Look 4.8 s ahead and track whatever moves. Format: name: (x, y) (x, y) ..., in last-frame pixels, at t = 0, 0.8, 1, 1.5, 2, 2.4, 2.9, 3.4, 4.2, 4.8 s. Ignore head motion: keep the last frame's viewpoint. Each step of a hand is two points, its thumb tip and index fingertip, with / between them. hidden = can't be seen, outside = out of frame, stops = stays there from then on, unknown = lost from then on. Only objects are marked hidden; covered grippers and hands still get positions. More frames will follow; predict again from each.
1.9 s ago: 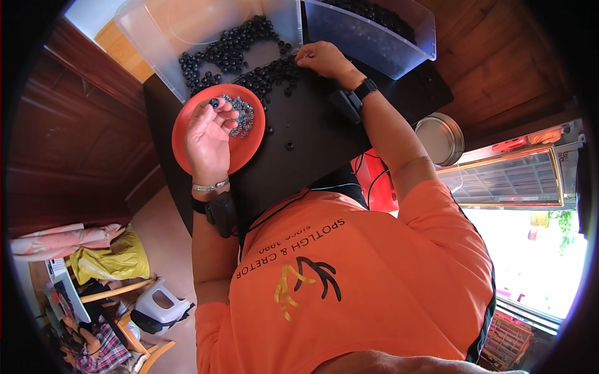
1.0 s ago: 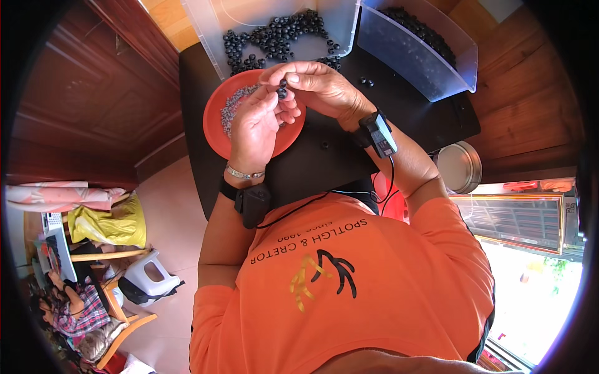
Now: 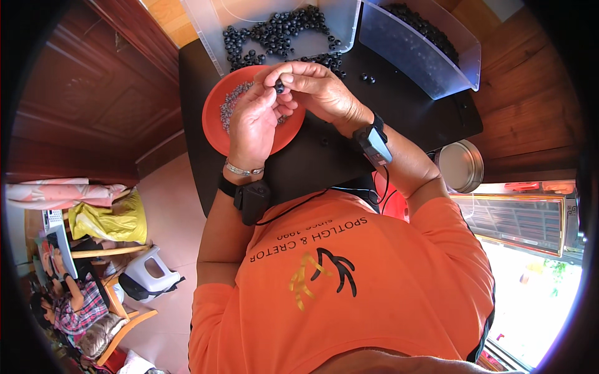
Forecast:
black plastic bead shell: (364, 77) (364, 77) (364, 77) (364, 77) (364, 77) (364, 77) (364, 77) (364, 77) (280, 89) (283, 90)
left hand: (267, 90)/(282, 77) (264, 88)/(280, 77) (259, 87)/(274, 76) (263, 89)/(278, 76) (259, 90)/(275, 78) (259, 89)/(276, 78) (245, 80)/(260, 78) (248, 82)/(261, 82) (268, 88)/(283, 84) (272, 89)/(284, 83)
right hand: (285, 76)/(268, 83) (279, 82)/(269, 78) (274, 96)/(265, 79) (279, 88)/(270, 77) (271, 102)/(269, 82) (270, 101)/(268, 88) outside (368, 71)/(369, 64) (292, 90)/(284, 80) (290, 96)/(281, 82)

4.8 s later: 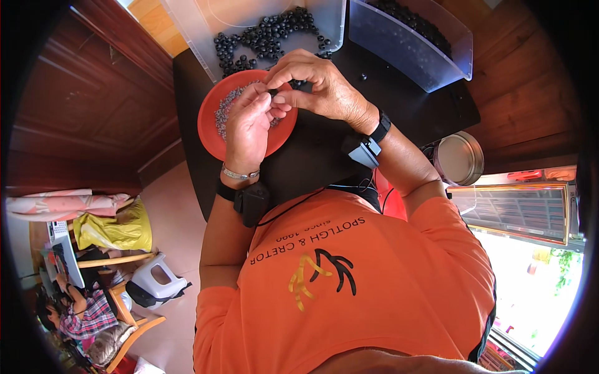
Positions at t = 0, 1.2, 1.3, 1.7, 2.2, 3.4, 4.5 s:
black plastic bead shell: (272, 93) (189, 88) (189, 88) (197, 88) (209, 84) (255, 90) hidden
left hand: (263, 93)/(275, 86) (180, 94)/(193, 87) (181, 95)/(195, 86) (188, 92)/(202, 87) (200, 89)/(215, 85) (243, 89)/(253, 85) (227, 84)/(242, 83)
right hand: (281, 99)/(271, 85) (265, 99)/(261, 95) (266, 90)/(262, 85) (255, 118)/(250, 112) (257, 90)/(256, 90) (254, 83)/(245, 81) (346, 68)/(342, 62)

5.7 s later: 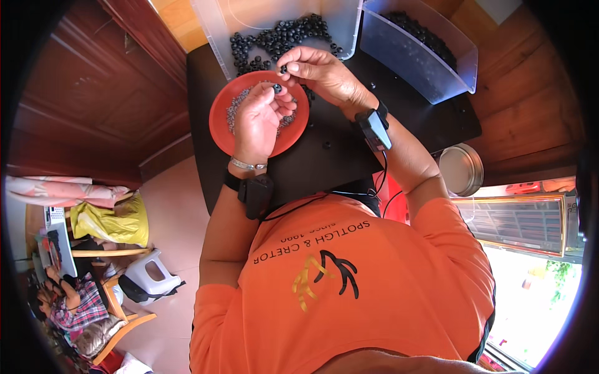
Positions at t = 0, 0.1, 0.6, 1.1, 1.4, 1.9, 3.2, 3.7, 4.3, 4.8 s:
small black plastic insert: (284, 69) (284, 70) (285, 73) (288, 74) (286, 78) (278, 89) hidden hidden hidden hidden
right hand: (290, 67)/(279, 67) (291, 68)/(279, 68) (294, 71)/(281, 73) (296, 73)/(285, 69) (292, 76)/(283, 74) (286, 93)/(277, 85) (287, 87)/(283, 87) (284, 105)/(276, 85) stops

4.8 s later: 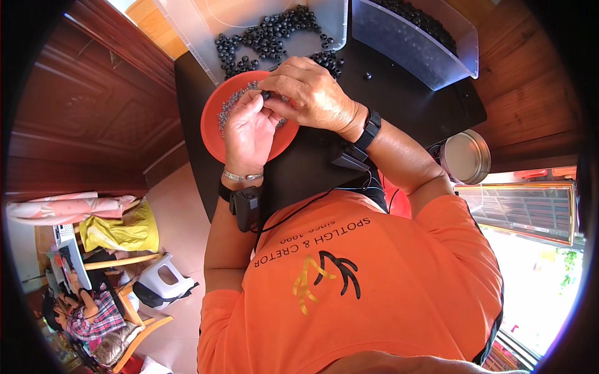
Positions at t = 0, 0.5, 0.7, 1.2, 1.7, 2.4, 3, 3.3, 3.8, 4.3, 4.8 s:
black plastic bead shell: hidden hidden hidden hidden hidden (283, 97) (255, 93) (259, 91) (223, 86) (222, 85) (260, 90)
left hand: (254, 96)/(262, 94) (253, 95)/(257, 99) (252, 89)/(264, 88) (243, 84)/(256, 83) (254, 79)/(265, 79) (269, 91)/(282, 90) (242, 93)/(255, 86) (244, 93)/(257, 87) (211, 90)/(227, 88) (211, 88)/(229, 85) (248, 91)/(261, 90)
right hand: (272, 103)/(265, 86) (271, 103)/(267, 91) (289, 72)/(289, 60) (355, 32)/(353, 26) (345, 56)/(347, 49) (288, 108)/(286, 93) (266, 104)/(259, 87) (268, 98)/(265, 85) (277, 85)/(273, 78) (269, 112)/(264, 106) (271, 71)/(262, 74)

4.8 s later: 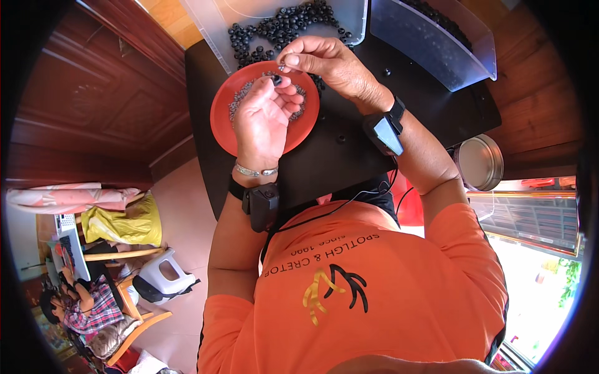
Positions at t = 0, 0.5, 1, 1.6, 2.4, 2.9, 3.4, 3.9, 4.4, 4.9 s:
black plastic bead shell: (276, 79) hidden hidden (270, 82) (274, 83) (286, 84) (291, 87) (293, 89) (288, 87) (278, 84)
small black plastic insert: hidden hidden hidden hidden hidden (297, 60) (293, 72) (292, 82) (288, 82) hidden
left hand: (263, 80)/(277, 80) (266, 82)/(279, 82) (252, 83)/(266, 80) (260, 83)/(275, 84) (263, 82)/(278, 85) (272, 86)/(285, 87) (275, 85)/(294, 87) (276, 86)/(294, 89) (272, 86)/(290, 88) (267, 84)/(282, 81)
right hand: (289, 59)/(278, 63) (282, 81)/(279, 77) (278, 83)/(280, 77) (348, 42)/(347, 43) (343, 46)/(341, 43) (306, 57)/(291, 56) (299, 68)/(286, 68) (297, 79)/(285, 81) (293, 80)/(281, 80) (285, 95)/(274, 79)

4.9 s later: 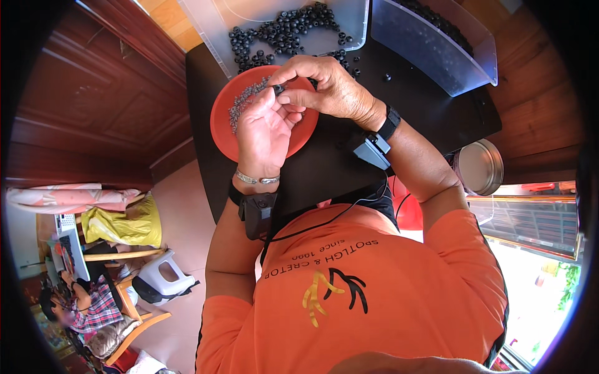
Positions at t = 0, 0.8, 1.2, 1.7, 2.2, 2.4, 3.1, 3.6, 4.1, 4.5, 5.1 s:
black plastic bead shell: (278, 90) (272, 94) (266, 95) (432, 14) hidden hidden hidden hidden hidden hidden hidden
black plastic bead shell: hidden hidden hidden hidden hidden hidden (301, 61) (284, 87) stops
left hand: (267, 89)/(282, 86) (258, 89)/(276, 80) (254, 89)/(274, 78) (257, 88)/(274, 94) (262, 89)/(280, 95) (262, 89)/(280, 94) (270, 90)/(288, 92) stops
right hand: (284, 100)/(274, 84) (277, 103)/(271, 89) (274, 101)/(268, 89) outside (361, 46)/(357, 44) (355, 48)/(352, 47) (312, 63)/(301, 51) (291, 97)/(274, 78) (292, 97)/(282, 86) stops

